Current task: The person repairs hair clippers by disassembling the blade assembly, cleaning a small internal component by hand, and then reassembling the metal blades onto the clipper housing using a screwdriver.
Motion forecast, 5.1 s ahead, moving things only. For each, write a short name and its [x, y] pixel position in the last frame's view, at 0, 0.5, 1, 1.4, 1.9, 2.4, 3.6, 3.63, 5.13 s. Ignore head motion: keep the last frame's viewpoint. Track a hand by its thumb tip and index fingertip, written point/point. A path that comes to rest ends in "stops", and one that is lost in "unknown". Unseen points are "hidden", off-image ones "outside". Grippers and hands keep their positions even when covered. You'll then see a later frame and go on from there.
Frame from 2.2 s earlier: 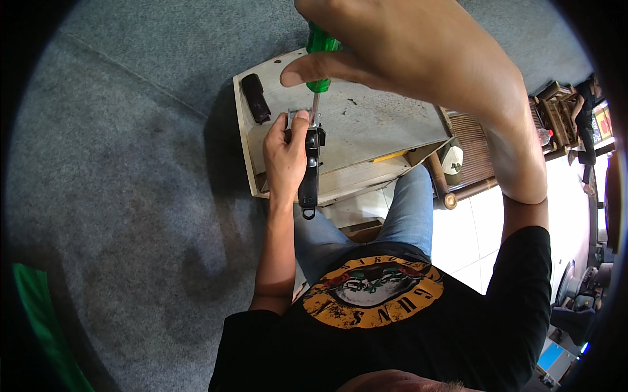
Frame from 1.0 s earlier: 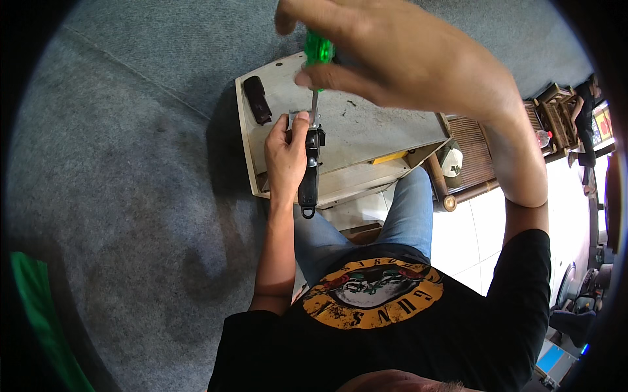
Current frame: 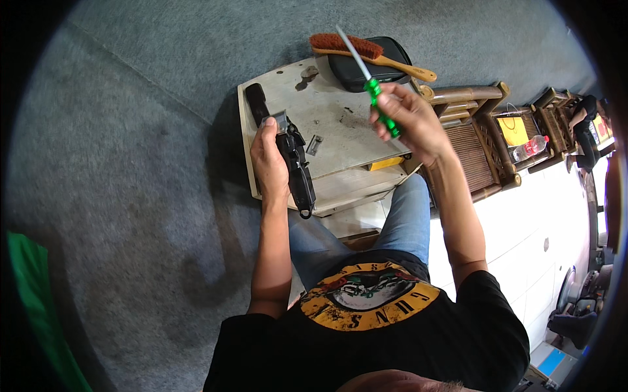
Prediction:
black hair clipper: [295, 164] [287, 163] [287, 162] [284, 148] [282, 144] [289, 145] [300, 170] stops
green-handled screwdriver: [373, 86] [326, 115] [346, 104] [375, 107] [376, 110] [376, 110] [331, 126] [330, 124] [324, 124]
left hand: [268, 118]/[285, 123] [247, 129]/[276, 125] [253, 133]/[272, 129] [257, 114]/[293, 102] [262, 115]/[289, 100] [249, 113]/[286, 93] [279, 134]/[311, 127] [279, 134]/[312, 128] [290, 132]/[316, 131]
right hand: [377, 96]/[372, 93] [321, 120]/[326, 114] [327, 107]/[332, 108] [341, 105]/[348, 108] [342, 108]/[348, 110] [343, 108]/[344, 107] [302, 139]/[301, 138] [302, 138]/[302, 138] [302, 140]/[321, 144]

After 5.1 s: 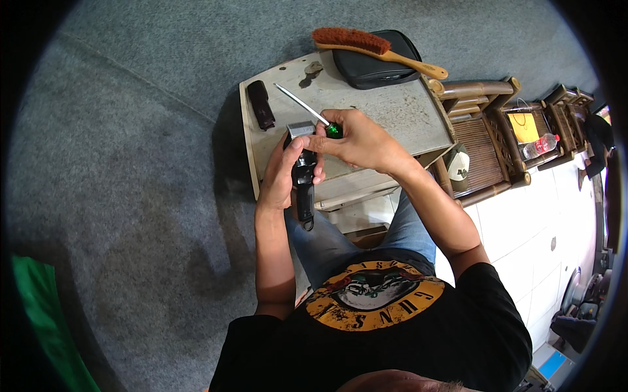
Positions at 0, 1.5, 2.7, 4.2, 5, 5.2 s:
green-handled screwdriver: [328, 125] [370, 133] [341, 92] [340, 101] [334, 111] [338, 104]
left hand: [292, 135]/[320, 132] [287, 132]/[320, 131] [287, 129]/[322, 131] [290, 130]/[323, 132] [284, 128]/[324, 128] [280, 128]/[322, 126]
right hand: [305, 144]/[325, 146] [384, 143]/[368, 128] [352, 86]/[353, 62] [345, 100]/[352, 65] [339, 113]/[355, 69] [351, 95]/[372, 67]

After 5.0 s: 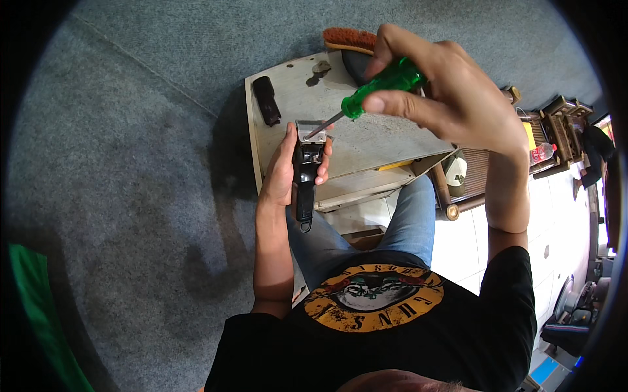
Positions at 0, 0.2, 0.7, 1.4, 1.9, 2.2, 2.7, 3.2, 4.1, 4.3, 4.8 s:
black hair clipper: [307, 173] [307, 173] [306, 172] [309, 171] [308, 173] [309, 171] [306, 168] [302, 170] [339, 153] [345, 147] [352, 142]
green-handled screwdriver: [352, 108] [354, 102] [352, 108] [352, 107] [349, 100] [364, 101] stops
left hand: [291, 124]/[331, 127] [287, 125]/[329, 125] [281, 128]/[321, 125] [285, 129]/[324, 125] [287, 129]/[323, 126] [285, 128]/[323, 125] [280, 124]/[318, 124] [273, 126]/[314, 123] [286, 118]/[332, 105] [303, 123]/[330, 100] [275, 118]/[299, 114]
right hand: [360, 110]/[373, 69] [368, 94]/[387, 69] [376, 125]/[387, 77] [372, 110]/[381, 62] [362, 86]/[383, 67] [395, 66]/[399, 70] [388, 112]/[399, 102] [396, 103]/[407, 108] [337, 202]/[361, 147] [342, 166]/[356, 126] [343, 121]/[343, 120]

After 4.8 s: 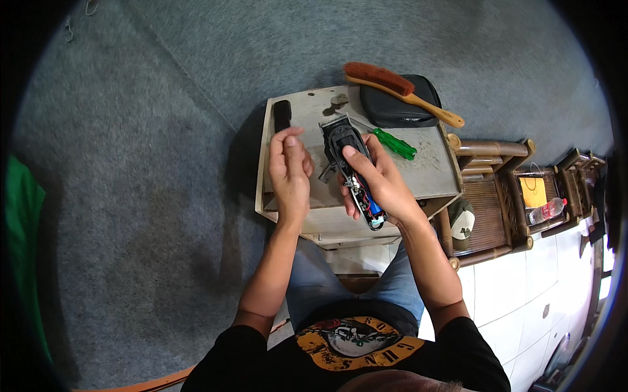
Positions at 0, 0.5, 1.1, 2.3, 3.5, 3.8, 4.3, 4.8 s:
black hair clipper: [353, 171] [357, 172] [351, 173] [344, 180] [344, 180] [343, 177] [337, 176] [337, 174]
left hand: [285, 137]/[308, 138] [342, 168]/[329, 130] [336, 166]/[320, 128] [308, 149]/[317, 139] [313, 151]/[318, 137] [334, 155]/[330, 128] [323, 149]/[319, 125] [322, 148]/[320, 127]
right hand: [346, 148]/[348, 150] [354, 144]/[347, 130] [344, 154]/[347, 133] [336, 162]/[336, 142] [337, 159]/[336, 139] [334, 159]/[343, 133] [333, 155]/[341, 129] [341, 143]/[341, 125]

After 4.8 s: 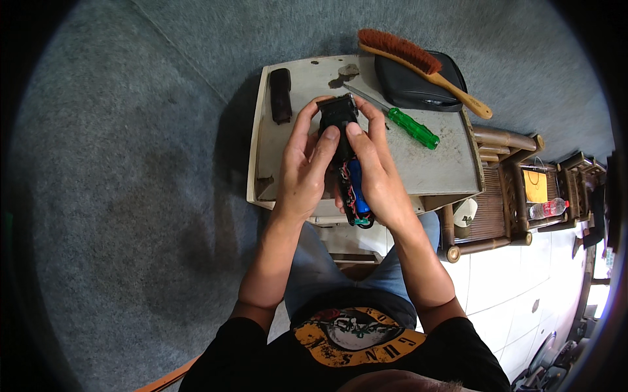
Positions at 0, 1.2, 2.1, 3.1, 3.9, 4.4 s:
black hair clipper: [346, 159] [335, 173] stops
left hand: [331, 127]/[328, 101] [346, 131]/[350, 117] stops
right hand: [356, 124]/[352, 100] [364, 132]/[361, 120] [369, 127]/[369, 122] stops

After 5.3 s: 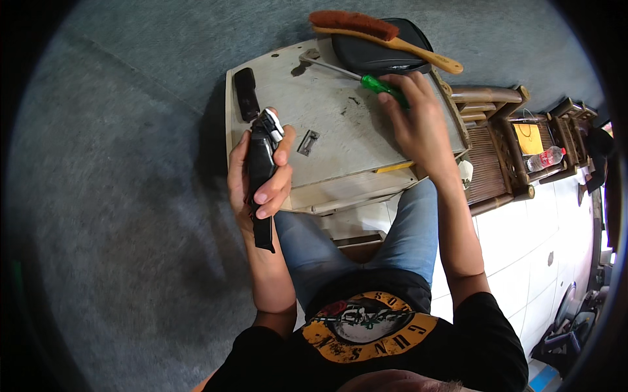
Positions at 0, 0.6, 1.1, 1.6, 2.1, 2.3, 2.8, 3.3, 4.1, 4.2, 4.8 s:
black hair clipper: [263, 176] [253, 213] [261, 215] [264, 214] [269, 217] [270, 218] [271, 219] [280, 216] [287, 220] [292, 222] [283, 222]
green-handled screwdriver: [368, 81] [350, 129] [358, 122] [358, 122] [364, 133] [369, 141] [378, 154] [387, 164] [392, 166] stops
left hand: [241, 129]/[274, 112] [237, 186]/[246, 150] [228, 191]/[257, 154] [230, 187]/[261, 156] [241, 192]/[272, 165] [243, 192]/[277, 166] [244, 197]/[278, 173] [256, 192]/[290, 173] [264, 195]/[300, 176] [271, 197]/[304, 176] [258, 193]/[291, 176]
right hand: [382, 100]/[384, 82] [373, 134]/[364, 112] [384, 129]/[371, 104] [387, 128]/[372, 100] [391, 141]/[377, 112] [394, 147]/[380, 114] [395, 169]/[403, 135] [395, 170]/[418, 160] [390, 173]/[411, 158] [391, 171]/[411, 166] [395, 179]/[408, 160]

